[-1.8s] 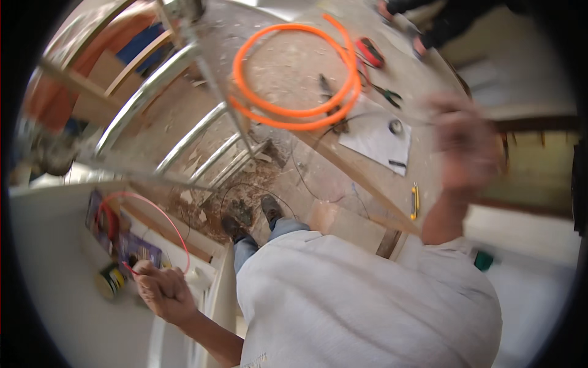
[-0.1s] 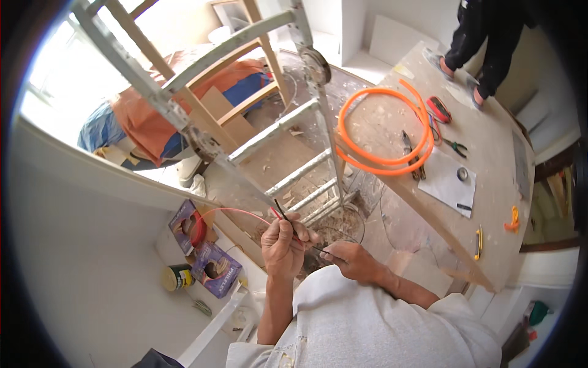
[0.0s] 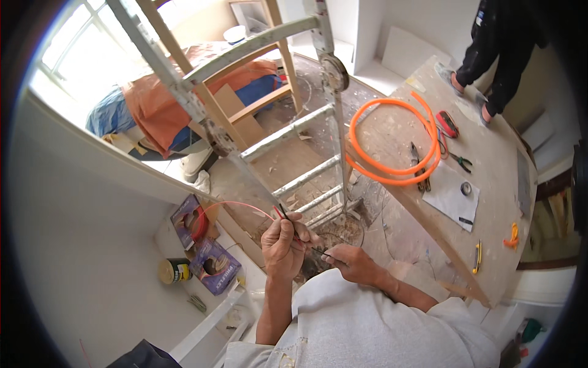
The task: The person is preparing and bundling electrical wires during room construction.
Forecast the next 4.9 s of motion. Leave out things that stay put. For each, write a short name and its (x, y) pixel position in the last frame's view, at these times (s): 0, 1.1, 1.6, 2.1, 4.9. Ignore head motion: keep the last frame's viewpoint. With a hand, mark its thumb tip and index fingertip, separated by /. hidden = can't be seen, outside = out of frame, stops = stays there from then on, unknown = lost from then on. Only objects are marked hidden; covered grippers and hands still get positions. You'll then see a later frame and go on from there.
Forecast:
red and black wires: (288, 219) (296, 93) (209, 139) (281, 169) (231, 216)
left hand: (283, 220)/(298, 214) (254, 195)/(276, 198) (142, 218)/(158, 230) (110, 236)/(117, 234) (223, 225)/(229, 223)

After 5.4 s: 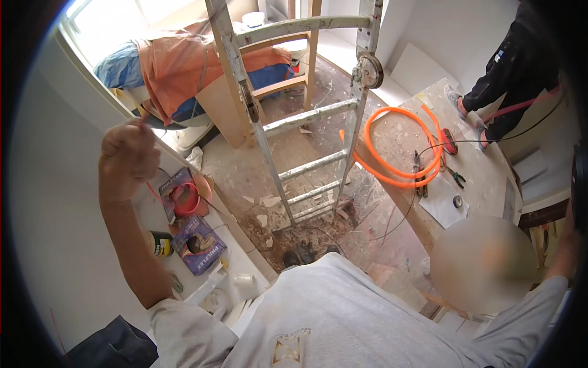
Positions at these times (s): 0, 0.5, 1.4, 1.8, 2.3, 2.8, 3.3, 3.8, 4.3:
red and black wires: (487, 129) (255, 144) (276, 189) (322, 168) (279, 206) (302, 231) (291, 268) (289, 278) (297, 262)
left hand: (126, 123)/(141, 140) (89, 184)/(96, 198) (235, 194)/(229, 200) (211, 177)/(207, 191) (219, 210)/(217, 213) (302, 232)/(300, 230) (265, 256)/(272, 253) (259, 261)/(260, 258) (237, 248)/(238, 248)

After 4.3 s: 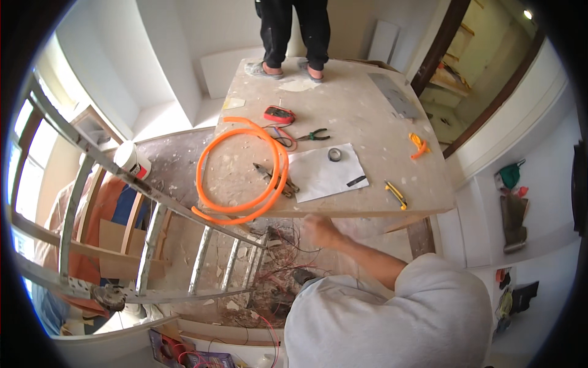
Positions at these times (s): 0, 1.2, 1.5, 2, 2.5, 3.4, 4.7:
red and black wires: (271, 327) (292, 356) (285, 363) outside outside (233, 355) (260, 355)
large gray-handled pliers: (277, 180) (318, 217) (247, 313) (245, 358) (242, 358) (236, 338) (279, 202)
left hand: (224, 358)/(225, 357) outside outside outside outside (225, 354)/(229, 354) outside/(215, 364)
right hand: (304, 230)/(302, 223) (328, 211)/(327, 223) (247, 314)/(256, 317) (258, 359)/(262, 355) (255, 358)/(252, 352) (245, 334)/(240, 332) (275, 213)/(283, 213)

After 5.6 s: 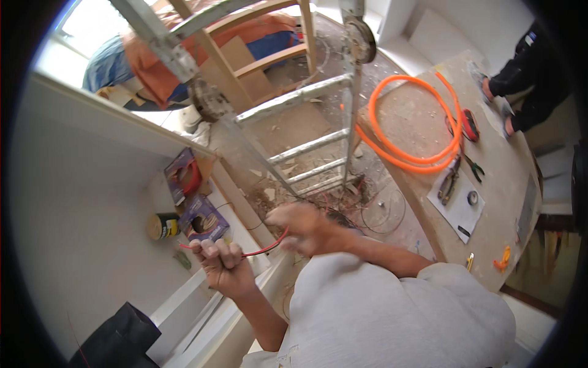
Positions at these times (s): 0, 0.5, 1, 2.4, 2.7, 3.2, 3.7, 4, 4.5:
red and black wires: (259, 251) (218, 296) (249, 315) (194, 193) (197, 207) (193, 209) (195, 186) (205, 181) (202, 186)
single red wire: hidden hidden hidden (185, 178) (215, 151) (201, 138) (170, 154) (185, 151) (207, 162)
left hand: (206, 251)/(192, 239) (89, 360)/(91, 360) (70, 341)/(65, 335) (195, 191)/(199, 191) (193, 206)/(199, 207) (190, 206)/(195, 206) (199, 188)/(204, 186) (211, 189)/(217, 186) (202, 194)/(208, 192)
right hand: (291, 235)/(285, 217) (334, 214)/(331, 214) (383, 218)/(388, 214) (199, 197)/(207, 200) (225, 155)/(231, 161) (210, 142)/(209, 147) (184, 169)/(189, 178) (192, 152)/(197, 162) (223, 164)/(221, 173)

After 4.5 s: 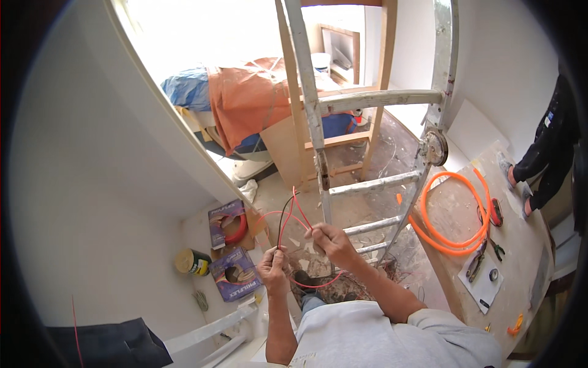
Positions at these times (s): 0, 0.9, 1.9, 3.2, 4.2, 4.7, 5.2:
red and black wires: (280, 241) (279, 264) (309, 249) (338, 257) (301, 257) (310, 253) (325, 256)
single red wire: (301, 221) (298, 251) (322, 243) (358, 252) (335, 248) (323, 246) (336, 249)
black electrical tape roll: (493, 274) (493, 274) (493, 274) (493, 274) (493, 274) (493, 273) (444, 265)
left hand: (279, 248)/(284, 247) (282, 262)/(286, 259) (321, 251)/(323, 251) (338, 259)/(341, 258) (302, 256)/(306, 258) (311, 260)/(312, 254) (323, 266)/(325, 257)
right hand: (315, 227)/(308, 233) (301, 271)/(304, 266) (338, 236)/(343, 216) (380, 226)/(371, 231) (453, 245)/(452, 250) (490, 279)/(495, 270) (440, 257)/(442, 246)

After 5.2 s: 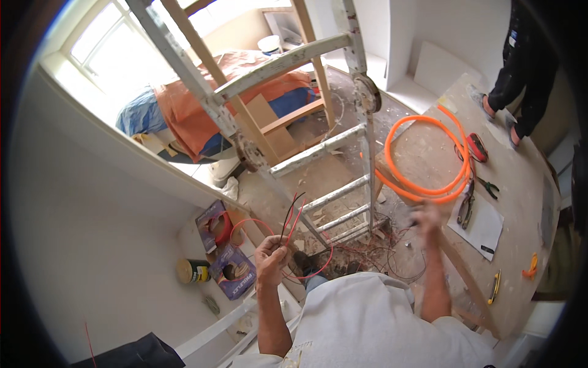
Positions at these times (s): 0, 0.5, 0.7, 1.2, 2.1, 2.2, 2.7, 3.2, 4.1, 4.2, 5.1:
red and black wires: (285, 235) (299, 238) (297, 238) (312, 234) (303, 230) (302, 227) (310, 230) (304, 235) (307, 233) (296, 245) (264, 232)
single red wire: (294, 225) (311, 227) (308, 228) hidden hidden hidden hidden hidden hidden hidden (281, 220)
black electrical tape roll: (418, 221) (298, 247) (299, 249) (320, 240) (314, 248) (316, 247) (315, 236) (309, 242) hidden hidden (495, 232)
left hand: (284, 245)/(285, 236) (299, 246)/(296, 232) (299, 245)/(296, 233) (311, 243)/(313, 241) (304, 234)/(304, 235) (304, 233)/(304, 233) (311, 236)/(311, 237) (298, 235)/(300, 234) (300, 224)/(300, 229) (294, 225)/(291, 232) (269, 227)/(264, 234)
right hand: (418, 211)/(418, 199) (315, 249)/(314, 238) (321, 252)/(320, 241) (330, 239)/(330, 229) (319, 244)/(317, 235) (319, 244)/(318, 237) (320, 223)/(325, 214) (309, 241)/(310, 230) (320, 246)/(319, 246) (343, 273)/(338, 280) (407, 210)/(409, 204)

